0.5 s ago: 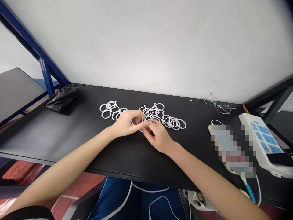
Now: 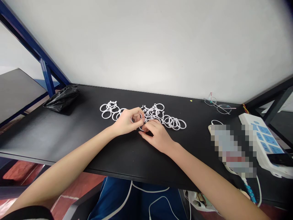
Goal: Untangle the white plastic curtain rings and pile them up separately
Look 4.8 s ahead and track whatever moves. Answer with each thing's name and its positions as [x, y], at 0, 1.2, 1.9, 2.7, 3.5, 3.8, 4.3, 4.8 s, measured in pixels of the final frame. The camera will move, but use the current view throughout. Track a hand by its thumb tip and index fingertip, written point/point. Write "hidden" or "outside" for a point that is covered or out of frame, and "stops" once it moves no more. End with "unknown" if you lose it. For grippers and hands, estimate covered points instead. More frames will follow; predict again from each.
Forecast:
white plastic curtain ring: [137, 119] [125, 108] [123, 111] hidden hidden hidden hidden hidden
left hand: [144, 120]/[143, 119] [129, 104]/[123, 111] [132, 111]/[125, 113] [128, 107]/[123, 109] [145, 120]/[146, 120] [149, 125]/[149, 125] [151, 130]/[154, 118] [149, 128]/[153, 119]
right hand: [141, 131]/[145, 135] [143, 128]/[142, 133] [152, 123]/[146, 123] [156, 123]/[147, 123] [156, 121]/[148, 122] [158, 120]/[152, 124] [156, 120]/[151, 122] [154, 123]/[150, 122]

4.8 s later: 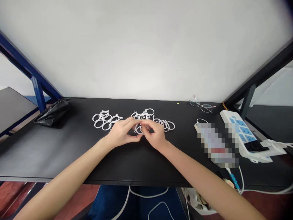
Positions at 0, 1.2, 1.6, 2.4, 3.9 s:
white plastic curtain ring: [139, 125] [139, 125] [139, 125] [137, 122] [132, 124]
left hand: [139, 131]/[142, 123] [141, 132]/[142, 123] [140, 132]/[142, 122] [138, 128]/[137, 119] [138, 127]/[136, 121]
right hand: [144, 125]/[139, 126] [145, 128]/[143, 130] [145, 127]/[141, 129] [145, 125]/[140, 123] [138, 128]/[137, 127]

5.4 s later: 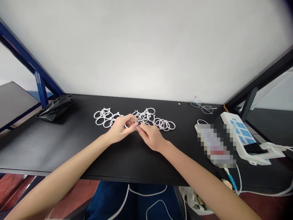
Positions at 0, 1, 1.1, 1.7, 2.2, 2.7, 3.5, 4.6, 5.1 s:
white plastic curtain ring: [131, 124] [115, 116] [115, 116] [115, 116] hidden hidden hidden hidden hidden
white plastic curtain ring: hidden hidden hidden hidden hidden [141, 119] [141, 120] [148, 122] [147, 123]
white plastic curtain ring: hidden [140, 130] [139, 129] [139, 126] [140, 123] [137, 121] [136, 122] [135, 130] [136, 130]
left hand: [138, 123]/[137, 125] [119, 116]/[118, 115] [119, 116]/[118, 114] [121, 116]/[119, 115] [123, 115]/[123, 115] [135, 124]/[137, 122] [135, 124]/[133, 126] stops
right hand: [139, 129]/[142, 136] [138, 133]/[136, 127] [139, 132]/[136, 126] [140, 129]/[137, 121] [141, 126]/[139, 119] [142, 124]/[141, 118] [143, 123]/[141, 116] [148, 119]/[147, 118] [147, 121]/[146, 119]

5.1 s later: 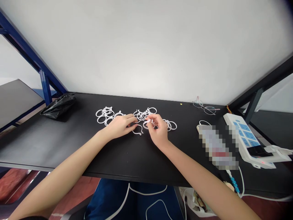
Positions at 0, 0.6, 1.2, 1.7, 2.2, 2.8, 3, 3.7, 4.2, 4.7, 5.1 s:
white plastic curtain ring: [149, 122] [143, 123] [139, 122] [135, 124] [137, 128] [138, 126] [139, 126] [134, 119] stops
left hand: [137, 125]/[136, 124] [139, 127]/[137, 129] [135, 119]/[136, 120] [134, 118]/[134, 122] [137, 123]/[135, 127] [138, 126]/[142, 123] [142, 132]/[143, 122] [137, 118]/[140, 120] [138, 119]/[141, 119] [138, 120]/[141, 120] [139, 120]/[143, 120]
right hand: [149, 120]/[147, 118] [145, 124]/[144, 122] [139, 127]/[141, 125] [143, 124]/[142, 124] [139, 128]/[136, 124] [143, 125]/[139, 125] [143, 125]/[140, 124] [144, 124]/[142, 127] [144, 124]/[141, 127] [143, 124]/[141, 127] [142, 125]/[141, 127]

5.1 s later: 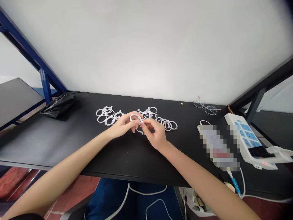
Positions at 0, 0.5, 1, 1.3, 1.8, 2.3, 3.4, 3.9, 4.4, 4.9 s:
white plastic curtain ring: [136, 120] [134, 121] [133, 122] [134, 124] [132, 123] [132, 123] [126, 121] hidden hidden hidden
left hand: [140, 120]/[143, 119] [141, 122]/[143, 120] [142, 123]/[142, 122] [142, 122]/[141, 122] [138, 118]/[139, 118] [138, 121]/[138, 119] [130, 119]/[132, 120] [127, 119]/[132, 119] [131, 117]/[132, 118] [131, 118]/[132, 119]
right hand: [142, 125]/[141, 127] [142, 125]/[139, 125] [143, 124]/[141, 122] [143, 124]/[141, 122] [143, 124]/[140, 123] [143, 125]/[140, 123] [134, 133]/[137, 133] [139, 132]/[135, 133] [140, 129]/[135, 132] [142, 127]/[137, 129]

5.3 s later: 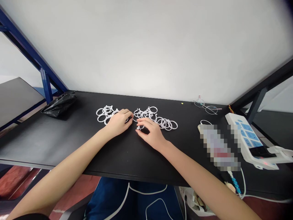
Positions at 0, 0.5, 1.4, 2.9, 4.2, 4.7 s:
white plastic curtain ring: [141, 126] [140, 125] [139, 127] [139, 123] [133, 121] [133, 121]
left hand: [132, 118]/[133, 119] [136, 122]/[139, 121] [140, 126]/[141, 121] [140, 121]/[140, 119] [136, 115]/[135, 116] [138, 117]/[138, 118]
right hand: [138, 129]/[137, 128] [140, 128]/[137, 126] [139, 125]/[139, 125] [140, 123]/[138, 123] [139, 128]/[138, 123] [138, 128]/[137, 126]

